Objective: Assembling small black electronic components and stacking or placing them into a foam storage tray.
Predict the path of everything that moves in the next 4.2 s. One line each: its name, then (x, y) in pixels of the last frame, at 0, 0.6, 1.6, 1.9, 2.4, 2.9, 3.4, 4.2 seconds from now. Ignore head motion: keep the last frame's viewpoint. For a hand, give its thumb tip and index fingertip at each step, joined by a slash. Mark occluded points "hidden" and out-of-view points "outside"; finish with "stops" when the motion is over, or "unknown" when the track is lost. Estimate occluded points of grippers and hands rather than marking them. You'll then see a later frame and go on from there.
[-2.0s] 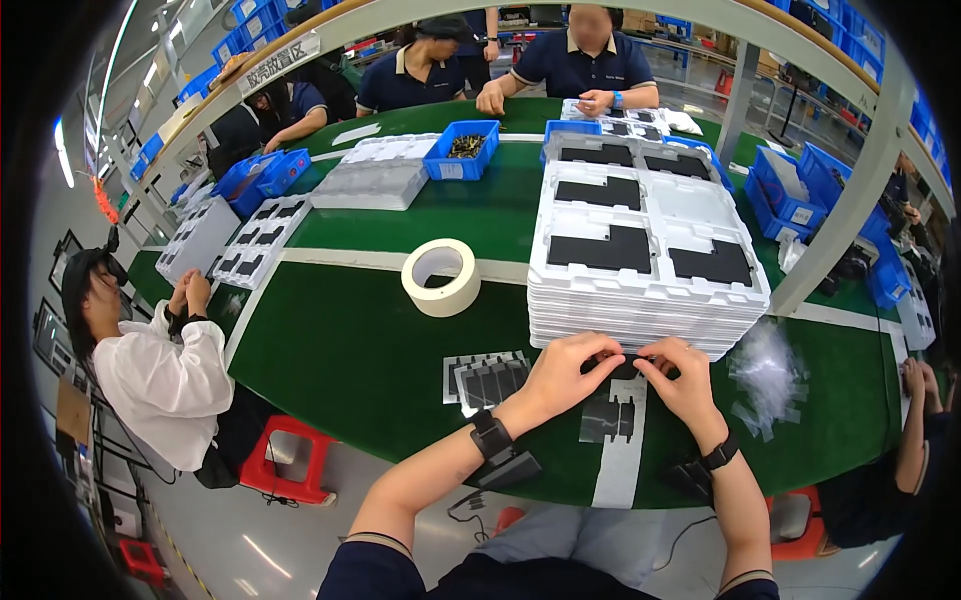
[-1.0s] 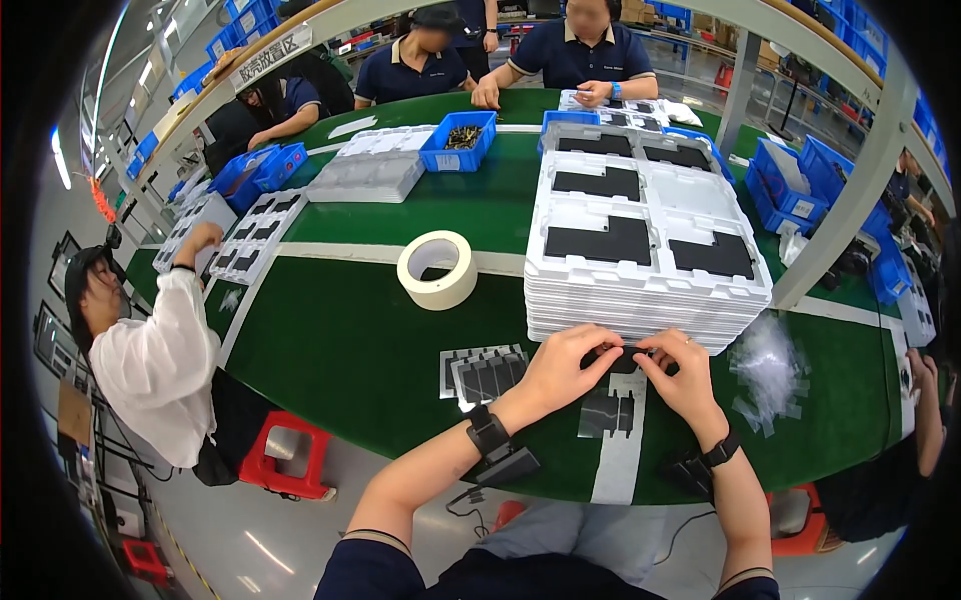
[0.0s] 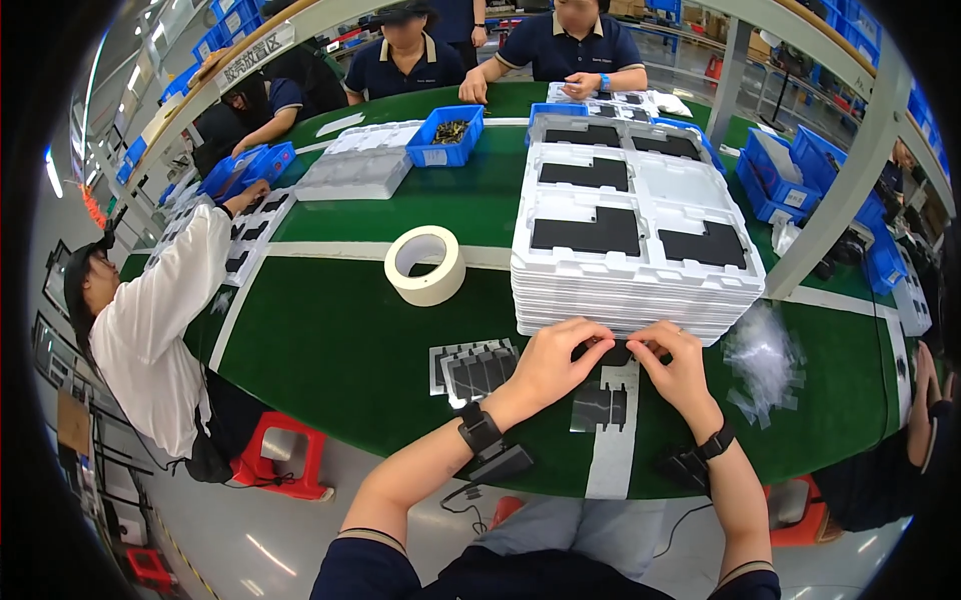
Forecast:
black L-shaped battery: (617, 352) (613, 348) (608, 353) (612, 353) (614, 345) (625, 369) (660, 381) (657, 389)
left hand: (609, 345)/(608, 336) (603, 346)/(608, 332) (596, 345)/(598, 336) (595, 341)/(600, 307) (595, 326)/(590, 325) (597, 332)/(596, 340) (604, 378)/(603, 366) (608, 420)/(610, 399)
right hand: (632, 347)/(634, 338) (627, 351)/(632, 336) (622, 352)/(627, 341) (633, 357)/(632, 321) (647, 349)/(654, 316) (689, 369)/(665, 343) (664, 428)/(668, 387) (646, 446)/(641, 424)

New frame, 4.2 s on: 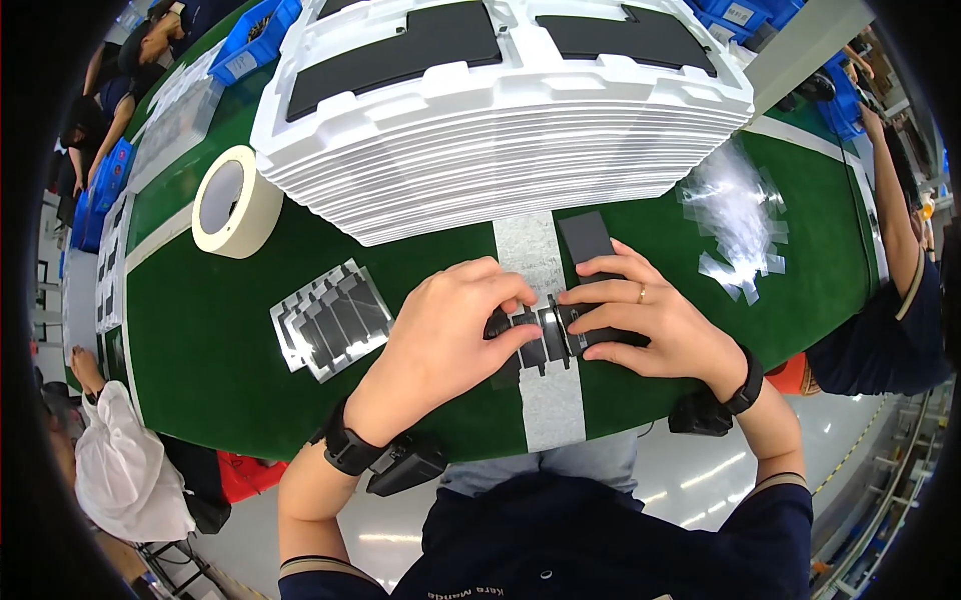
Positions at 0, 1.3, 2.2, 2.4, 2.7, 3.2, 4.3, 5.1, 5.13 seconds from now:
black L-shaped battery: (595, 273) (611, 296) (527, 259) (526, 260) (524, 257) (545, 281) (542, 303) (535, 272) (535, 272)
clear film sheet with black stickers: (533, 336) (550, 267) (503, 213) (501, 207) (511, 227) (508, 202) (524, 193) (532, 171) (534, 168)
left hand: (531, 335)/(527, 304) (570, 361)/(540, 344) (497, 247)/(483, 218) (499, 247)/(481, 222) (503, 258)/(481, 231) (504, 262)/(489, 239) (473, 229)/(484, 223) (475, 236)/(489, 221) (477, 237)/(491, 219)
right hand: (596, 356)/(582, 330) (580, 333)/(601, 301) (543, 238)/(538, 222) (543, 239)/(546, 230) (549, 245)/(556, 234) (549, 238)/(539, 237) (551, 293)/(582, 288) (543, 264)/(565, 266) (543, 260)/(564, 262)

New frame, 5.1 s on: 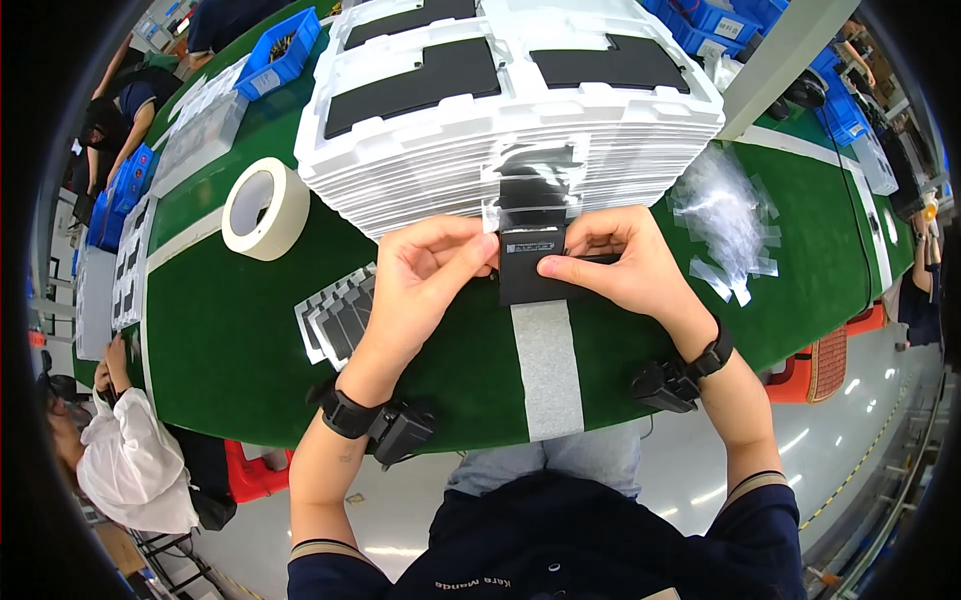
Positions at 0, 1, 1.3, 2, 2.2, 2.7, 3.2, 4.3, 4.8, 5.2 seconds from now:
black L-shaped battery: (538, 274) (530, 280) (535, 269) (526, 278) (506, 298) (493, 303) (523, 298) (541, 284) (538, 275) (532, 273)
clear film sheet with black stickers: (535, 183) (524, 214) (536, 202) (556, 197) (561, 182) (531, 259) hidden hidden hidden hidden
left hand: (487, 243)/(499, 228) (502, 254)/(493, 252) (508, 254)/(504, 236) (502, 250)/(500, 224) (491, 255)/(492, 234) (472, 243)/(485, 219) (502, 251)/(508, 230) (524, 272)/(515, 270) (518, 258)/(516, 256) (510, 256)/(517, 254)
right hand: (545, 265)/(564, 267) (533, 278)/(562, 274) (538, 268)/(562, 267) (583, 225)/(583, 236) (582, 214)/(587, 230) (551, 255)/(542, 241) (543, 263)/(525, 242) (546, 255)/(544, 252) (549, 240)/(551, 248) (554, 236)/(547, 250)

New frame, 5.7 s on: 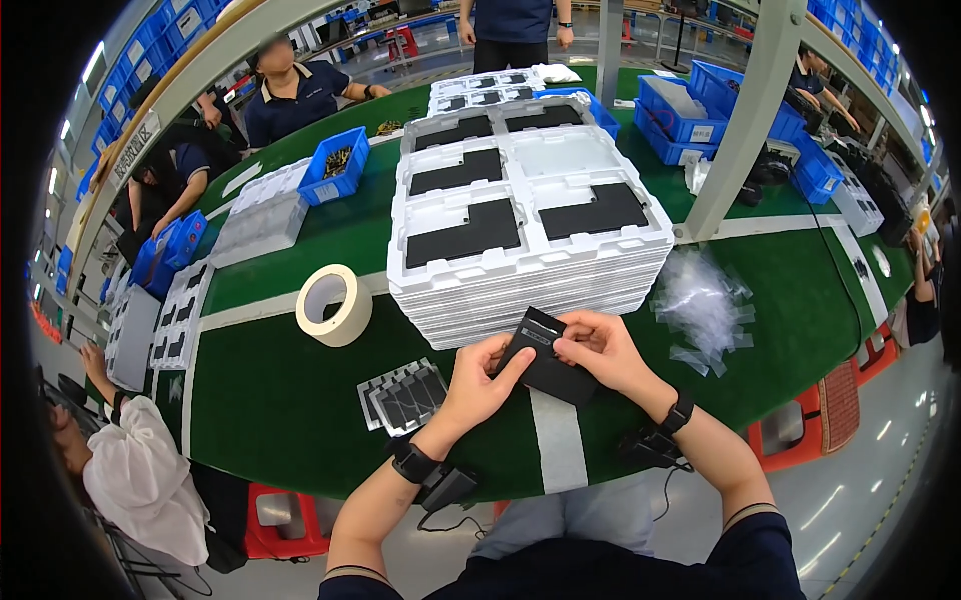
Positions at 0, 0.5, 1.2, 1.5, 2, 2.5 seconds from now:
black L-shaped battery: (544, 363) (546, 370) (547, 375) (543, 375) (544, 379) (526, 399)
left hand: (532, 355)/(535, 351) (531, 353)/(534, 347) (532, 356)/(535, 347) (533, 354)/(534, 346) (538, 360)/(541, 349) (533, 369)/(531, 370)
right hand: (555, 343)/(551, 339) (554, 347)/(547, 322) (557, 357)/(543, 320) (561, 336)/(548, 326) (554, 338)/(553, 352) (546, 363)/(557, 373)

